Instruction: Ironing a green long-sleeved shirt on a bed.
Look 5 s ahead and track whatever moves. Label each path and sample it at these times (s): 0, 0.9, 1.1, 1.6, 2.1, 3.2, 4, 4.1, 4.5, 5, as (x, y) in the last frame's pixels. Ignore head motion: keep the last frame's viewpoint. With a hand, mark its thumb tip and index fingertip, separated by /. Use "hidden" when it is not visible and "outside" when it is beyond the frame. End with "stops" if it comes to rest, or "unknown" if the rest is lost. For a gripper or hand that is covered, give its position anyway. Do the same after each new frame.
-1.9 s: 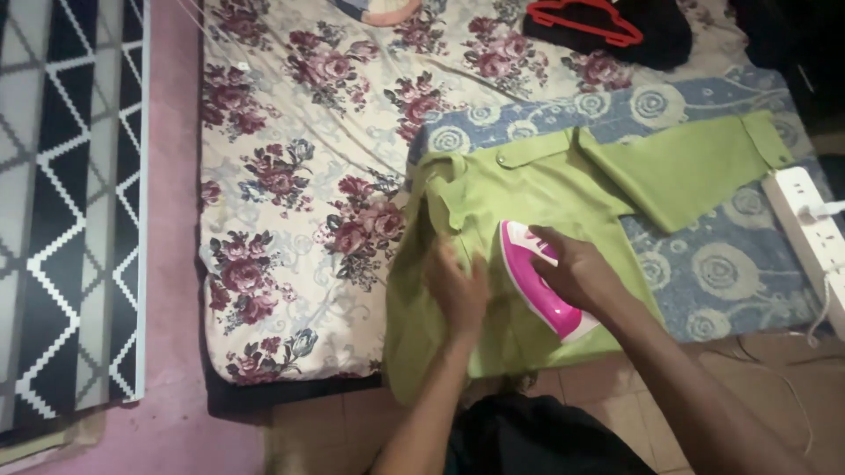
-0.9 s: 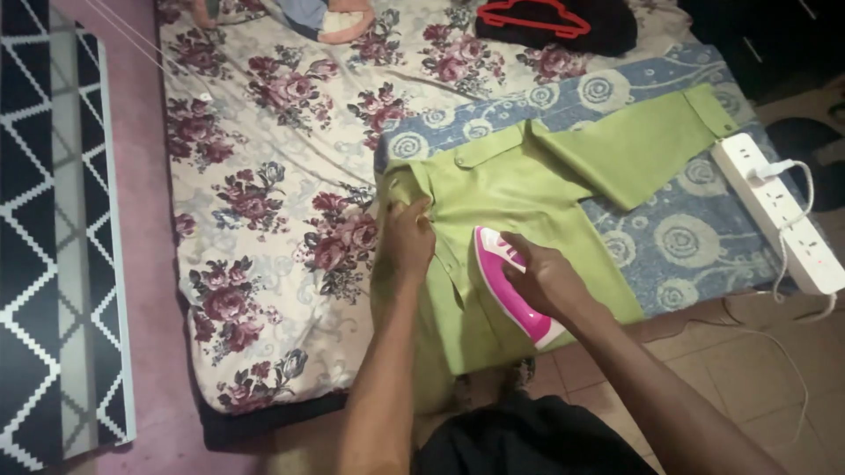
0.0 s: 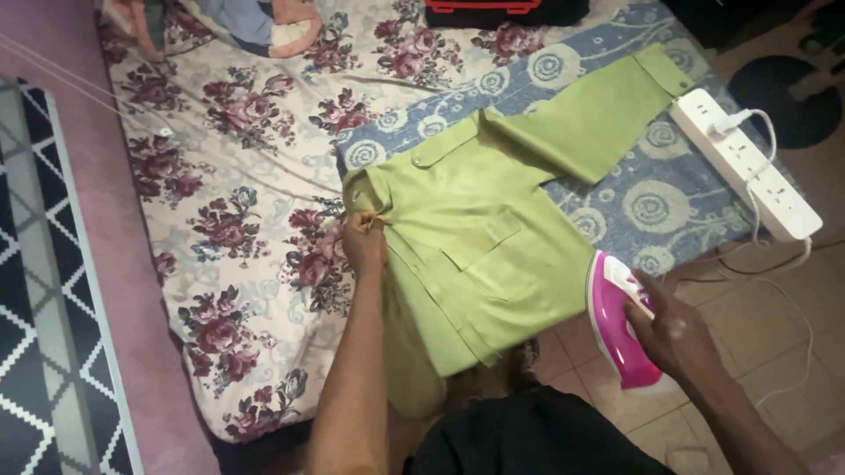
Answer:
pink and white iron: (623, 321) (661, 319) (670, 304) (682, 305) (660, 290) (646, 292) (604, 290) (601, 281) (591, 287) (608, 285)
green long-sleeved shirt: (475, 244) (505, 229) (521, 193) (465, 207) (448, 195) (456, 218) (457, 220) (455, 222) (443, 211) (447, 204)
left hand: (382, 216)/(378, 216) (393, 141)/(391, 142) (421, 39)/(408, 48) (392, 36)/outside (558, 82)/(565, 69) (332, 194)/(300, 185) (343, 141)/(338, 136) (316, 112)/(308, 113) (374, 162)/(369, 161) (464, 301)/(451, 319)
right hand: (625, 306)/(634, 272) (667, 302)/(670, 274) (672, 287)/(679, 257) (686, 289)/(694, 257) (666, 280)/(670, 253) (656, 283)/(658, 254) (610, 278)/(620, 245) (605, 268)/(617, 235) (596, 273)/(608, 242) (610, 268)/(618, 238)

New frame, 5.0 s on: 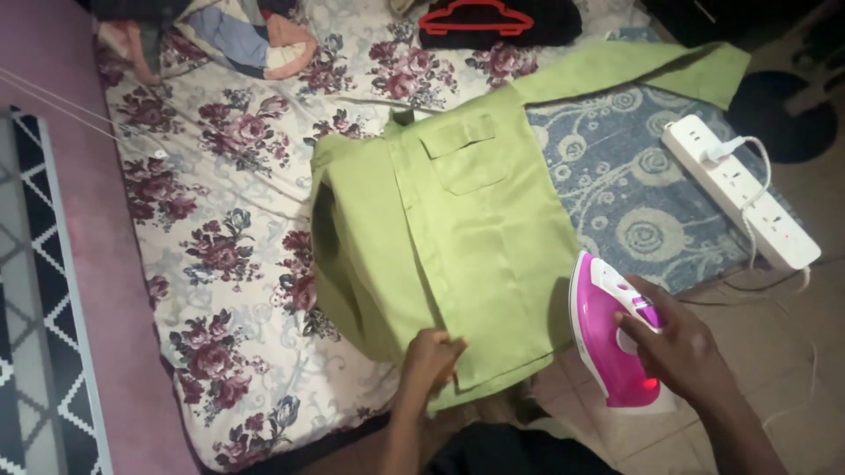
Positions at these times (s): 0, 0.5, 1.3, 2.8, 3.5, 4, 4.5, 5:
pink and white iron: (617, 332) (689, 305) (691, 282) (594, 406) (545, 360) (593, 421) (626, 414) (673, 412)
green long-sleeved shirt: (446, 240) (461, 233) (468, 237) (462, 231) stops
left hand: (466, 340)/(453, 359) (486, 340)/(455, 308) (612, 332)/(586, 302) (467, 333)/(448, 308) (468, 332)/(448, 308) (458, 328)/(450, 311) (458, 331)/(452, 320) (471, 330)/(453, 322)
right hand: (619, 316)/(625, 281) (695, 288)/(709, 253) (699, 265)/(708, 229) (593, 365)/(596, 332) (548, 319)/(540, 293) (587, 393)/(572, 357) (624, 382)/(622, 344) (668, 363)/(669, 348)

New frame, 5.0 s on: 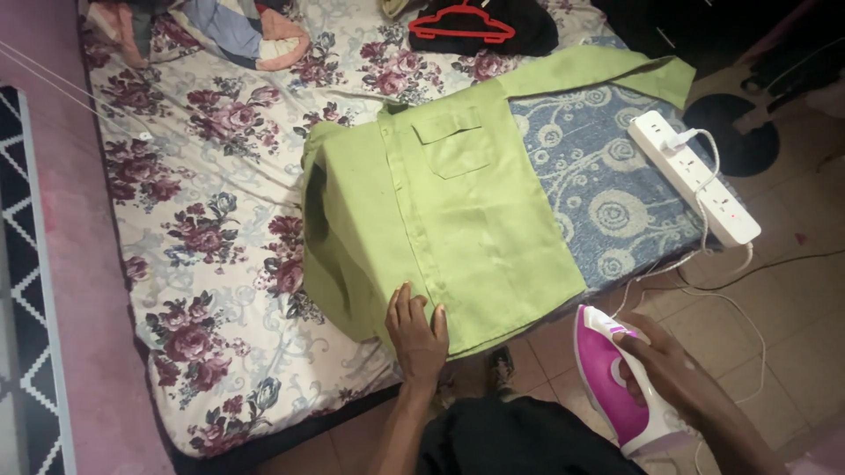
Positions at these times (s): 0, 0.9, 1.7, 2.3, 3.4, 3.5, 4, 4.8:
pink and white iron: (623, 379) (459, 273) (509, 357) (459, 262) (487, 332) (478, 311) (443, 208) (490, 334)
left hand: (442, 307)/(425, 299) (440, 329)/(393, 305) (451, 333)/(421, 299) (462, 340)/(402, 315) (452, 349)/(405, 315) (452, 348)/(403, 313) (451, 346)/(403, 311) (456, 355)/(432, 290)
right hand: (619, 331)/(620, 324) (451, 250)/(458, 228) (507, 350)/(507, 307) (450, 239)/(457, 215) (477, 316)/(480, 285) (470, 295)/(473, 263) (428, 179)/(436, 159) (481, 316)/(487, 283)

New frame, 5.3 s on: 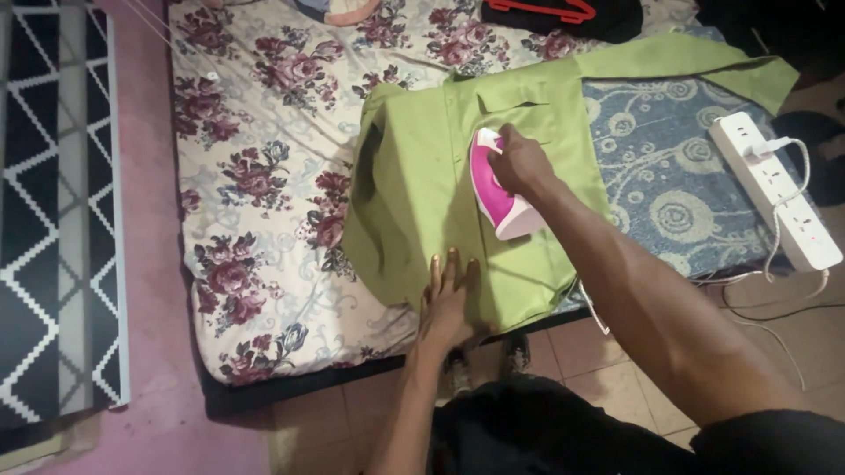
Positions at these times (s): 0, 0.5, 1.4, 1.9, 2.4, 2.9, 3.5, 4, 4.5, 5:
pink and white iron: (500, 185) (547, 343) (579, 250) (581, 275) (570, 193) (604, 322) (543, 185) (580, 305) (556, 221) (584, 257)
left hand: (494, 336)/(471, 261) (494, 336)/(473, 263) (496, 320)/(489, 261) (551, 299)/(514, 251) (551, 321)/(509, 251) (530, 292)/(508, 252) (508, 295)/(496, 256) (516, 289)/(499, 257) (504, 296)/(508, 254) (526, 273)/(516, 260)
right hand: (487, 152)/(499, 136) (545, 332)/(554, 294) (577, 224)/(588, 221) (580, 254)/(595, 241) (562, 157)/(577, 150) (607, 296)/(621, 274) (538, 150)/(549, 143) (577, 281)/(586, 256) (550, 190)/(564, 181) (580, 229)/(594, 217)

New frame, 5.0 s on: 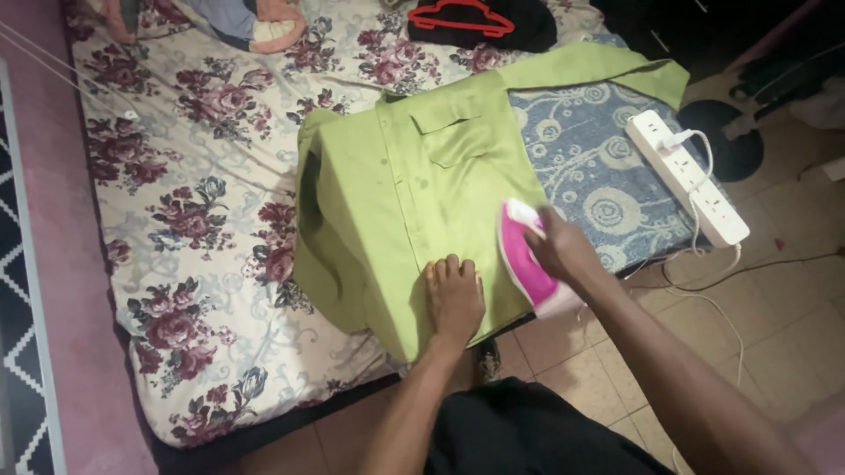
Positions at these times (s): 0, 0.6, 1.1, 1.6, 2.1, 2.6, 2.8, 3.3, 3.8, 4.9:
pink and white iron: (532, 257) (548, 246) (552, 218) (590, 297) (541, 202) (613, 284) (597, 275) (558, 288) (594, 261) (523, 279)
left hand: (480, 278)/(470, 267) (516, 302)/(478, 251) (514, 303)/(475, 250) (513, 303)/(477, 253) (509, 304)/(479, 254) (468, 296)/(436, 260) (429, 308)/(382, 287) (449, 329)/(386, 294) (432, 304)/(404, 262) (451, 280)/(430, 249)
right hand: (524, 231)/(536, 218) (542, 220)/(554, 212) (542, 192)/(551, 172) (587, 274)/(601, 251) (532, 177)/(542, 156) (617, 287)/(607, 242) (610, 300)/(577, 261) (559, 309)/(527, 282) (584, 247)/(573, 218) (521, 263)/(519, 232)

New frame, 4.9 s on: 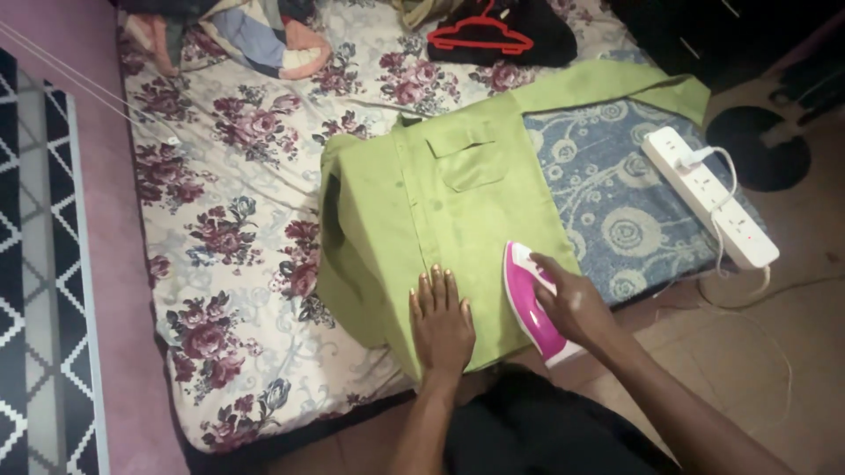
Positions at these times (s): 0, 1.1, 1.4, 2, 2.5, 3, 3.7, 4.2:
pink and white iron: (537, 302) (582, 263) (555, 208) (622, 281) (591, 251) (531, 162) (573, 258) (537, 181)
left hand: (468, 301)/(447, 271) (475, 296)/(439, 272) (476, 296)/(440, 273) (563, 327)/(546, 309) (561, 343)/(564, 322) (562, 344)/(566, 314) (542, 335)/(538, 328) (560, 334)/(554, 326)
right hand: (535, 286)/(534, 255) (574, 247)/(569, 220) (554, 188)/(552, 164) (616, 268)/(611, 234) (592, 236)/(590, 208) (527, 135)/(531, 118) (569, 242)/(566, 213) (530, 158)/(535, 144)

